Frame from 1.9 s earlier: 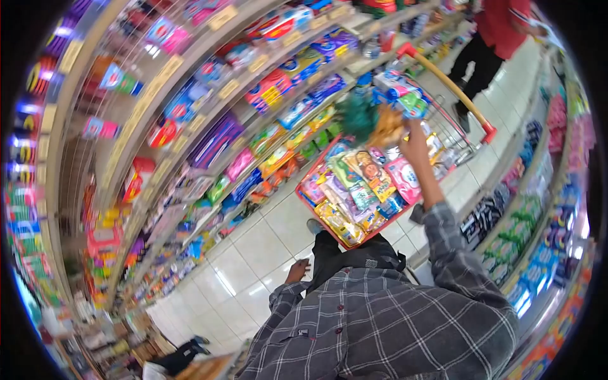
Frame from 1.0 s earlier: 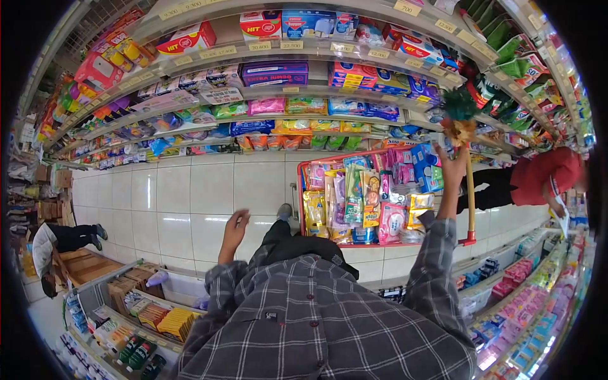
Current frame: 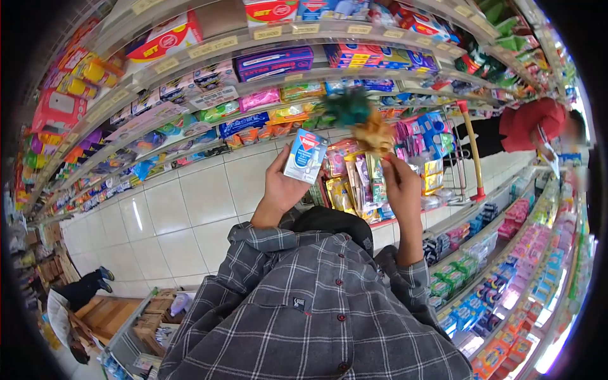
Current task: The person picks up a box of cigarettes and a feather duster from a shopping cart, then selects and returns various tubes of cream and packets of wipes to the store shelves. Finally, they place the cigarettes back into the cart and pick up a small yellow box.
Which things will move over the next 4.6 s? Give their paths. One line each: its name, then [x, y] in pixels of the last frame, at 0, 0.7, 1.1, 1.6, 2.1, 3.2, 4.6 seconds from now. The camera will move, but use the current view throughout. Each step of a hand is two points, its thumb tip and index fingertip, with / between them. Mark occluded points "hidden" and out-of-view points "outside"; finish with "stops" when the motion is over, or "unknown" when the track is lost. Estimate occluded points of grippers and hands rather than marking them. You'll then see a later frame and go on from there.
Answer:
green and gold feather duster: [362, 122] [310, 182] [362, 133] [362, 159] [374, 159] [411, 157] [411, 157]
small blue and white box: [306, 156] [301, 158] [297, 175] [340, 187] [365, 186] [410, 62] hidden
left hand: [285, 144]/[308, 139] [277, 168]/[294, 164] [278, 172]/[303, 170] [322, 177]/[347, 169] [352, 179]/[369, 166] [401, 127]/[391, 81] [385, 40]/[398, 9]
right hand: [388, 165]/[387, 158] [358, 203]/[357, 194] [384, 178]/[383, 173] [398, 200]/[394, 194] [417, 185]/[411, 180] [418, 75]/[417, 59] outside

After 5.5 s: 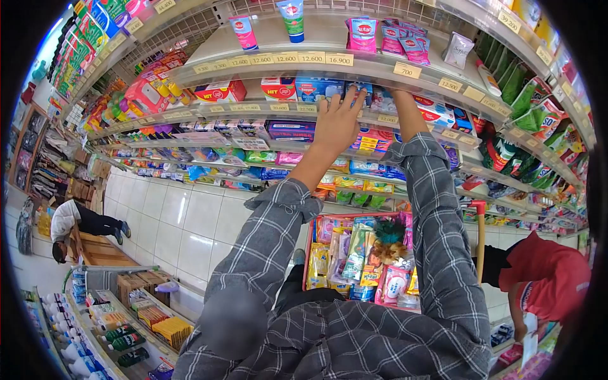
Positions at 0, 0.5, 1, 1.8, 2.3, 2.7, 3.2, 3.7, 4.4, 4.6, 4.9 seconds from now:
green and gold feather duster: [389, 243] [389, 243] [389, 243] [389, 243] [391, 244] [403, 237] [272, 199] [234, 220] [237, 215] [295, 191] [322, 194]
stack of white sachets: hidden hidden [412, 256] [409, 261] [285, 266] [269, 234] [249, 213] [251, 211] [252, 209] [253, 208] [296, 202]
left hand: [355, 122]/[363, 92] [314, 206]/[313, 197] [269, 279]/[269, 267] [306, 282]/[307, 269] [278, 258]/[293, 258] [249, 223]/[271, 221] [236, 197]/[257, 199] [223, 194]/[243, 191] [222, 193]/[239, 193] [238, 196]/[257, 198] [281, 203]/[304, 212]
right hand: [372, 62]/[377, 57] [389, 101]/[390, 92] [389, 275]/[401, 262] [403, 269]/[414, 267] [388, 267]/[397, 263] [392, 263]/[396, 263] [286, 232]/[293, 225] [252, 245]/[259, 241] [263, 234]/[268, 232] [271, 232]/[290, 221] [310, 221]/[326, 203]

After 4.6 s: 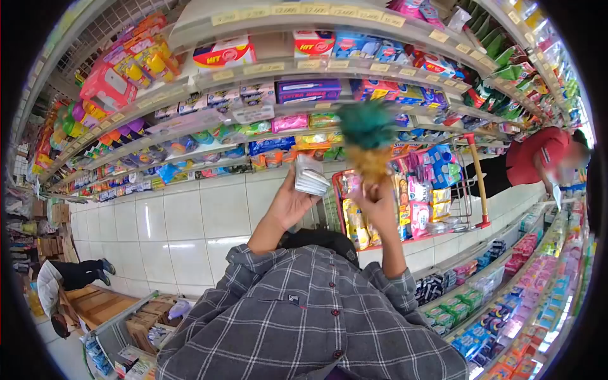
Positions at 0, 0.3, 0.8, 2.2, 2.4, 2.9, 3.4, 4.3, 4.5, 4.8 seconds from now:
green and gold feather duster: [369, 145] [398, 143] [519, 69] [509, 108] [491, 150] [473, 181] [446, 190] [440, 159] [442, 167] [443, 184]
stack of white sachets: [311, 178] [371, 156] [487, 45] [471, 29] [469, 27] [468, 26] hidden hidden hidden hidden
bunch of pink sachets: [431, 173] [431, 173] [431, 173] [431, 173] [431, 173] [431, 173] [431, 173] [431, 173] [429, 180] [421, 196]
left hand: [290, 168]/[313, 165] [352, 162]/[370, 165] [351, 201]/[355, 199] [475, 31]/[479, 21] [475, 31]/[476, 19] [474, 31]/[477, 18] [403, 140]/[398, 143] [367, 228]/[366, 217] [369, 237]/[367, 226] [386, 200]/[389, 205]
right hand: [351, 194]/[364, 178] [393, 170]/[400, 151] [498, 52]/[491, 53] [501, 115]/[495, 106] [478, 162]/[473, 154] [458, 195]/[452, 190] [438, 207]/[435, 208] [427, 180]/[440, 174] [428, 189]/[436, 184] [419, 206]/[425, 202]

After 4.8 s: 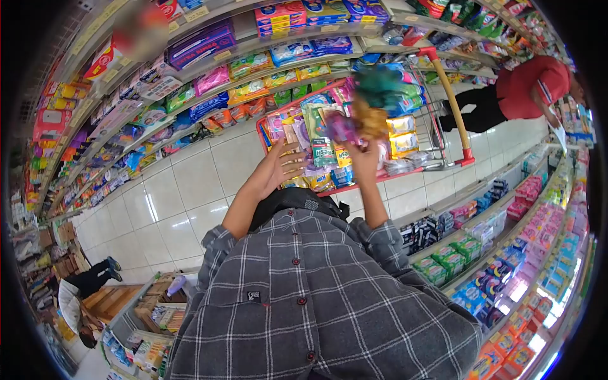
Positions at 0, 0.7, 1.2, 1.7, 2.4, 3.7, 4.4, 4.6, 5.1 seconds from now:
green and gold feather duster: [373, 107] [299, 117] [229, 150] [195, 148] [191, 135] [347, 108] [376, 116] stops
bunch of pink sachets: [341, 127] [256, 166] [204, 165] [191, 162] [172, 157] outside outside outside outside
left hand: [283, 140]/[300, 146] [241, 153]/[264, 151] [188, 140]/[216, 136] [180, 139]/[198, 130] [155, 145]/[183, 133] unknown
right hand: [343, 141]/[353, 135] [311, 162]/[317, 153] [259, 169]/[265, 162] [220, 165]/[225, 168] [219, 150]/[223, 161] [354, 145]/[341, 148] [385, 148]/[375, 152] [389, 146]/[379, 150] [387, 144]/[378, 147]

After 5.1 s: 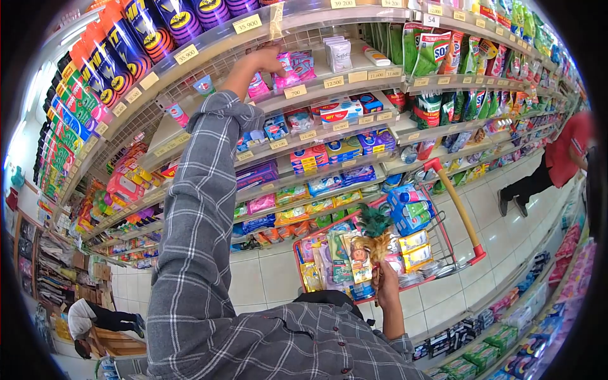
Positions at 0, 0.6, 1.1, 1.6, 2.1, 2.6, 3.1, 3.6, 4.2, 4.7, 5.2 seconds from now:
green and gold feather duster: [376, 237] [378, 238] [396, 236] [441, 255] [364, 209] [387, 199] [296, 240] [271, 242] [267, 240] [259, 242] [322, 222]
bunch of pink sachets: hidden hidden hidden [381, 212] [375, 212] [369, 212] [277, 250] [252, 234] [238, 234] [229, 235] [197, 148]
left hand: [283, 76]/[280, 45] [289, 78]/[279, 40] [279, 51]/[278, 45] [291, 260]/[298, 256] [297, 278]/[300, 273] [296, 284]/[300, 279] [280, 235]/[295, 239] [255, 225]/[270, 226] [238, 221]/[257, 226] [227, 221]/[248, 220] [187, 145]/[208, 137]
right hand: [384, 261]/[376, 265] [385, 263]/[376, 267] [400, 264]/[390, 266] [425, 274]/[424, 281] [370, 232]/[389, 219] [373, 220]/[381, 215] [300, 266]/[307, 260] [286, 261]/[293, 257] [282, 263]/[285, 260] [275, 262]/[277, 259] [319, 253]/[316, 255]

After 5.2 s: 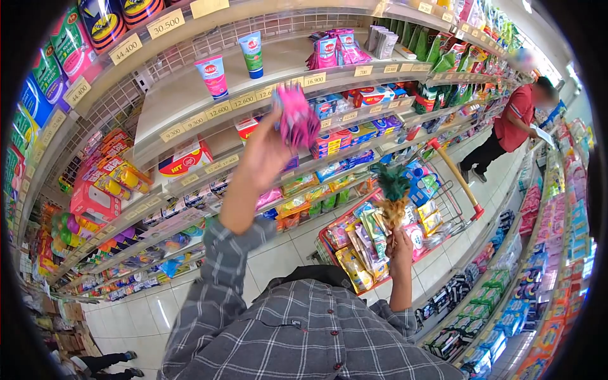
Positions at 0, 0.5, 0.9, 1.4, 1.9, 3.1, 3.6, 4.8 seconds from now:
green and gold feather duster: [393, 199] [390, 218] [398, 218] [401, 221] [403, 220] [454, 226] [426, 210] [374, 221]
bunch of pink sachets: [296, 116] [292, 41] [300, 37] [306, 43] stops
stack of white sachets: hidden hidden hidden hidden hidden [432, 243] [400, 244] [331, 243]
left hand: [277, 110]/[297, 104] [303, 35]/[287, 22] [306, 34]/[291, 15] [306, 41]/[302, 26] [301, 27]/[296, 16] [353, 268]/[348, 259] [404, 234]/[402, 228] [319, 234]/[333, 232]
right hand: [398, 228]/[392, 232] [391, 245]/[383, 247] [396, 246]/[389, 248] [399, 247]/[390, 247] [401, 245]/[393, 246] [436, 242]/[437, 248] [414, 245]/[412, 248] [394, 245]/[394, 241]

